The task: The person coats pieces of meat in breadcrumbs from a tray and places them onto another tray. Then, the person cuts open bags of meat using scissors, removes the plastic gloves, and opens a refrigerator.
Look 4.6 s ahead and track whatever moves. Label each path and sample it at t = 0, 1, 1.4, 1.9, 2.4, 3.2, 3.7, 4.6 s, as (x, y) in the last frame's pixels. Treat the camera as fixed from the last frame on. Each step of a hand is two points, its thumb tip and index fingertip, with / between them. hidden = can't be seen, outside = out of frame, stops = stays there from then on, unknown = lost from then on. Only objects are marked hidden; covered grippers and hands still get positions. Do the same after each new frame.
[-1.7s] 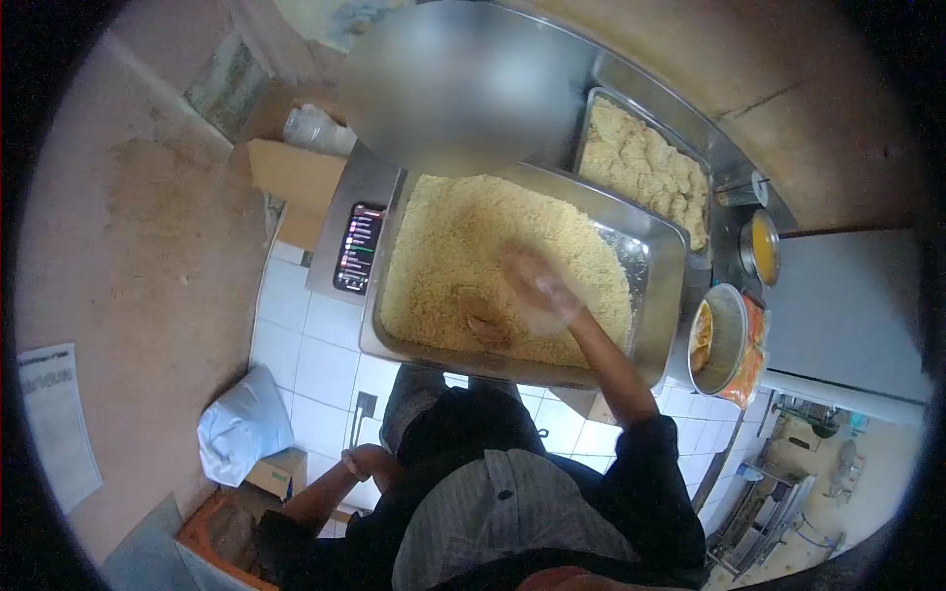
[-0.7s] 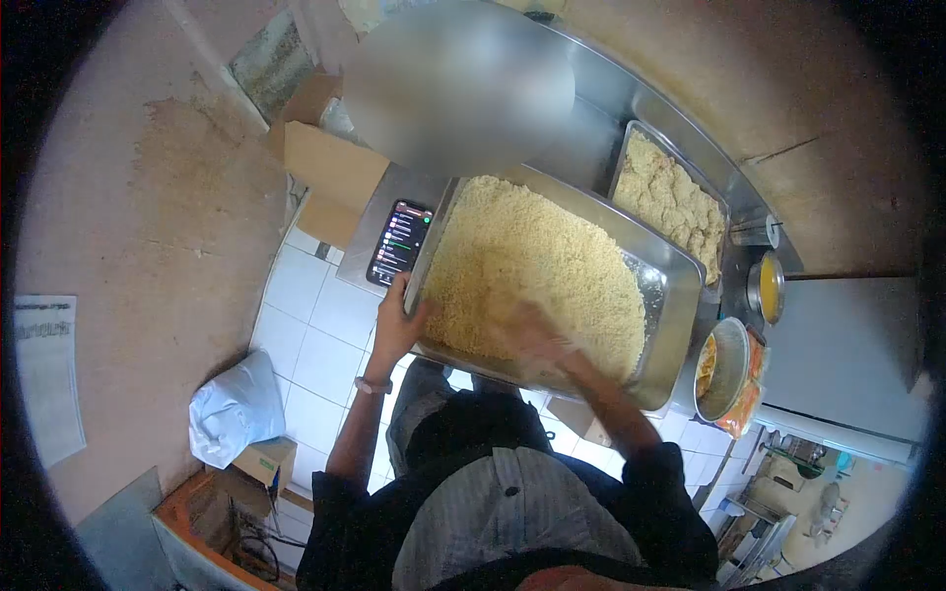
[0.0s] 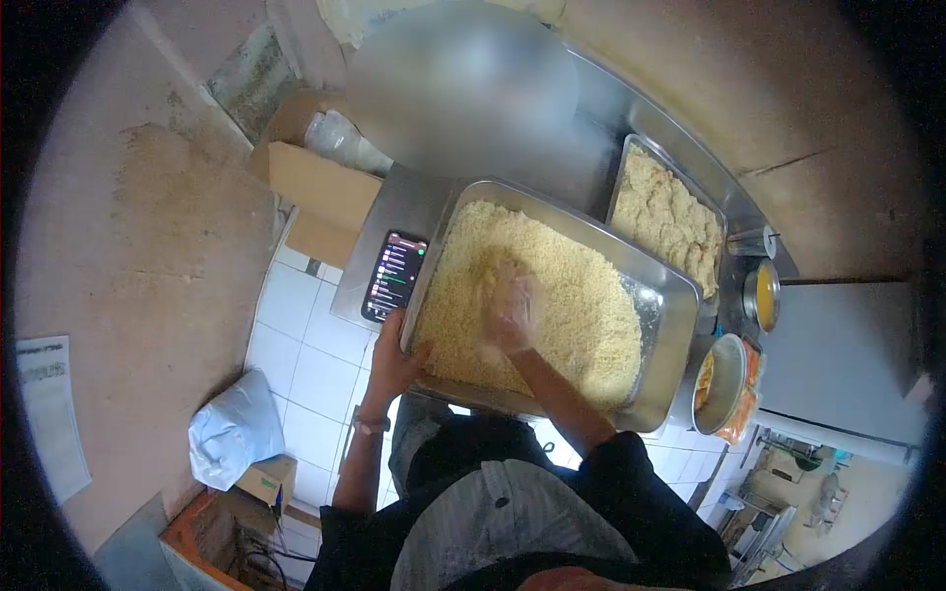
piece of meat: (500, 278) (462, 331) (490, 275) (525, 324) (564, 303) (698, 224) (689, 238) (701, 270)
left hand: (428, 343)/(414, 314) (431, 350)/(419, 321) (428, 348)/(416, 316) (427, 343)/(416, 314) (430, 345)/(424, 318) (405, 341)/(380, 311) (405, 337)/(381, 311) (380, 380)/(365, 368)
right hand: (481, 279)/(499, 260) (444, 351)/(445, 329) (488, 273)/(504, 254) (513, 321)/(523, 319) (551, 330)/(572, 294) (715, 223)/(718, 207) (702, 219)/(709, 212) (700, 386)/(702, 375)

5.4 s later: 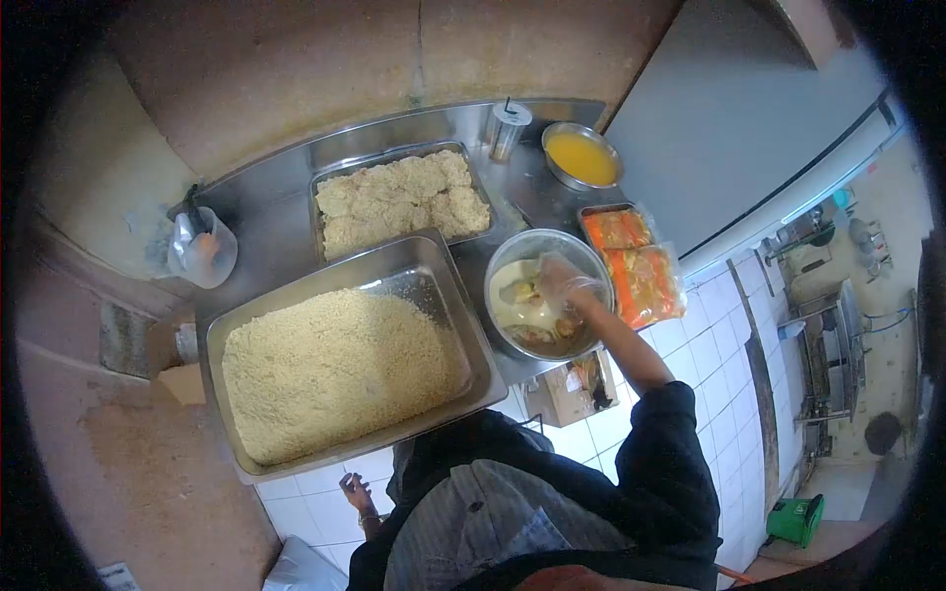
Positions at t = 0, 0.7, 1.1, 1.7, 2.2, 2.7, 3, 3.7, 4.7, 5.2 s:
piece of meat: (535, 288) (537, 283) (539, 292) (551, 288) (552, 290) (571, 293) (563, 297) (526, 310) (619, 306) (458, 348)
left hand: (353, 474)/(348, 473) (362, 479)/(360, 480) (369, 477)/(367, 476) (373, 476)/(371, 476) (375, 457)/(373, 456) (382, 459)/(379, 458) (376, 456)/(373, 455) (363, 463)/(361, 462) (357, 462)/(355, 461) (341, 474)/(337, 471)
right hand: (531, 287)/(535, 270) (538, 277)/(535, 267) (542, 284)/(541, 274) (550, 283)/(547, 267) (561, 281)/(563, 269) (579, 293)/(583, 282) (570, 299)/(573, 284) (536, 308)/(541, 302) (625, 299)/(635, 301) (454, 360)/(453, 330)

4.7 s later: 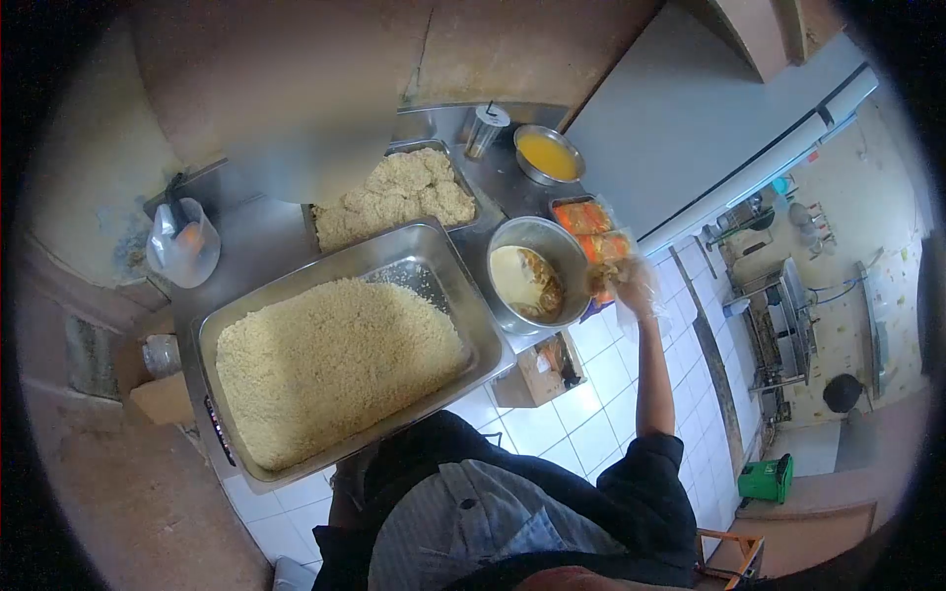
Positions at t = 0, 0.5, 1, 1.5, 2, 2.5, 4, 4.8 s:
piece of meat: (603, 276) (489, 313) (330, 412) (335, 395) (298, 416) (283, 400) (277, 401) (321, 394)
left hand: (353, 460)/(350, 460) (340, 474)/(335, 472) (223, 458)/(210, 449) (238, 442)/(219, 430) stops
right hand: (609, 270)/(617, 271) (492, 322)/(490, 294) (306, 391)/(288, 376) (342, 393)/(329, 380) (302, 434)/(290, 421) (271, 415)/(266, 386) (274, 415)/(263, 400) (319, 421)/(318, 404)

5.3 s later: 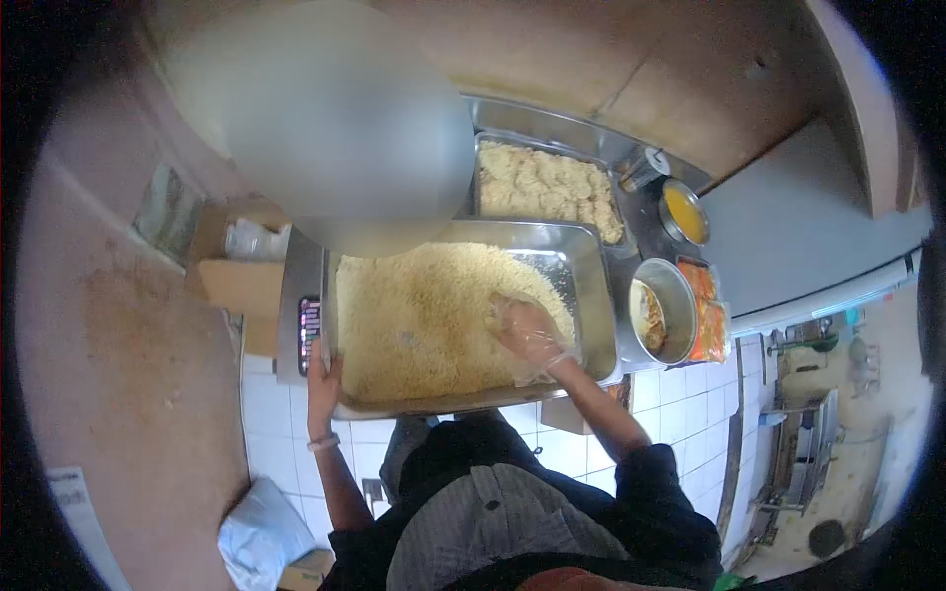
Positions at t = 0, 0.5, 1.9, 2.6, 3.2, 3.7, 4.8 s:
piece of meat: (504, 313) (597, 225) (603, 215) stops
piece of meat: hidden hidden (643, 329) (641, 331) (651, 332) (645, 330) (671, 329)
left hand: (340, 359)/(326, 334) (338, 358)/(316, 340) (328, 361)/(308, 347) (331, 356)/(308, 344) (337, 356)/(311, 339) stops
right hand: (492, 330)/(495, 299) (614, 220)/(607, 191) (653, 311)/(651, 305) (643, 333)/(642, 328) (645, 337)/(646, 328) (653, 337)/(650, 322) (672, 336)/(668, 317)

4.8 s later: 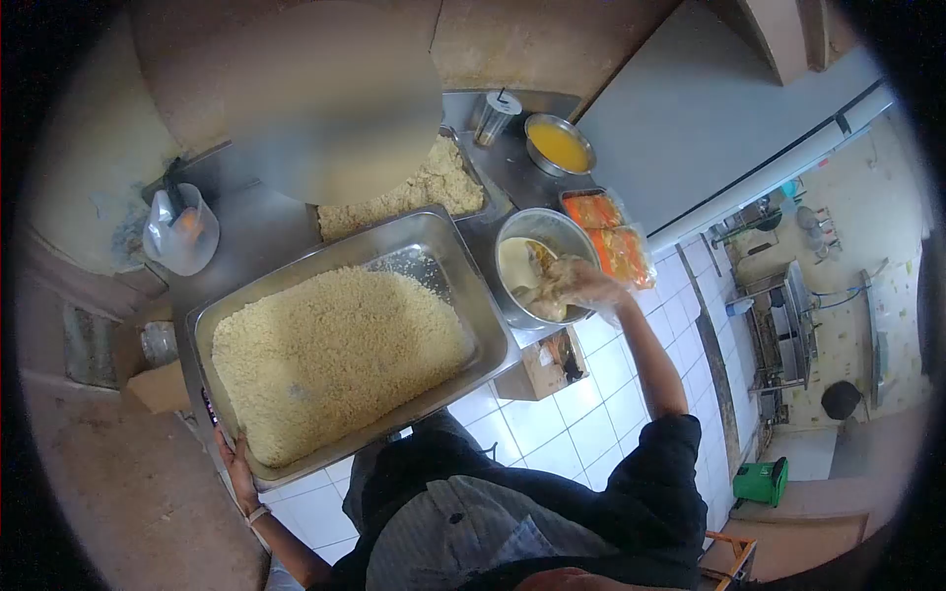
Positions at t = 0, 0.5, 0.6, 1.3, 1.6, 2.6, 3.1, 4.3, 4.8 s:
piece of meat: (551, 291) (613, 282) (595, 282) (340, 372) (331, 407) (272, 386) (279, 406) (292, 399) (284, 343)
right hand: (555, 298)/(548, 275) (622, 270)/(627, 267) (613, 272)/(617, 269) (393, 382)/(383, 370) (330, 389)/(321, 380) (290, 409)/(280, 393) (268, 416)/(267, 400) (317, 441)/(296, 431) (273, 342)/(272, 326)

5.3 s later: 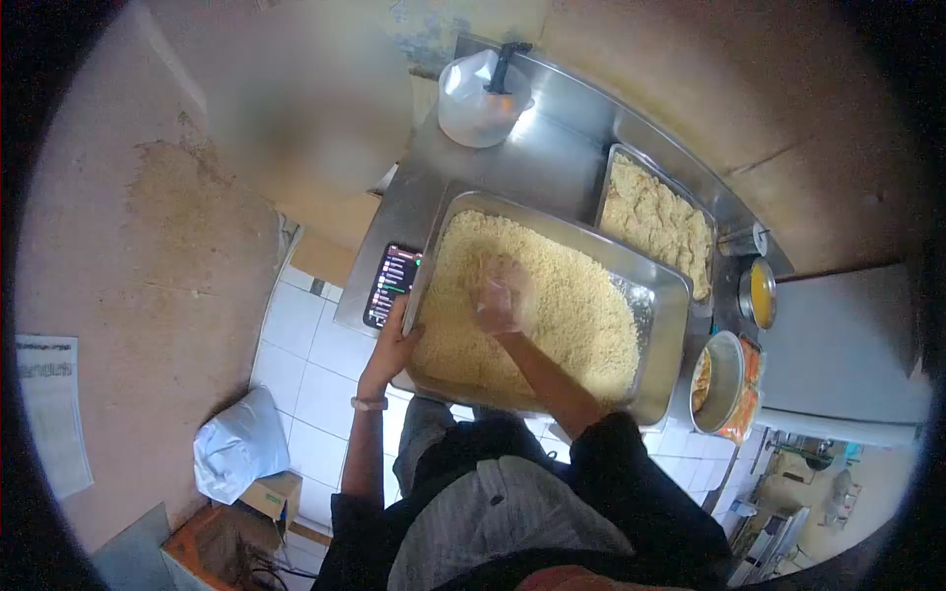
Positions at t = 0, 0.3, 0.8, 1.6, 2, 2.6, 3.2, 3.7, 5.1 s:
piece of meat: (489, 275) (510, 334) (591, 333) (729, 250) (702, 233) stops
piece of meat: hidden hidden hidden hidden hidden (727, 390) (704, 396) (702, 381) (711, 403)
left hand: (422, 327)/(419, 293) (422, 331)/(418, 297) (423, 330)/(418, 298) (420, 328)/(393, 296) (405, 333)/(378, 301) (395, 324)/(374, 296) (409, 324)/(388, 295) (417, 324)/(393, 295) (429, 328)/(403, 294)
right hand: (482, 284)/(491, 263) (519, 325)/(530, 308) (574, 342)/(594, 322) (729, 246)/(728, 225) (711, 232)/(718, 222) (751, 323)/(756, 313) (703, 394)/(707, 390) (706, 370)/(713, 363) (715, 411)/(709, 396)

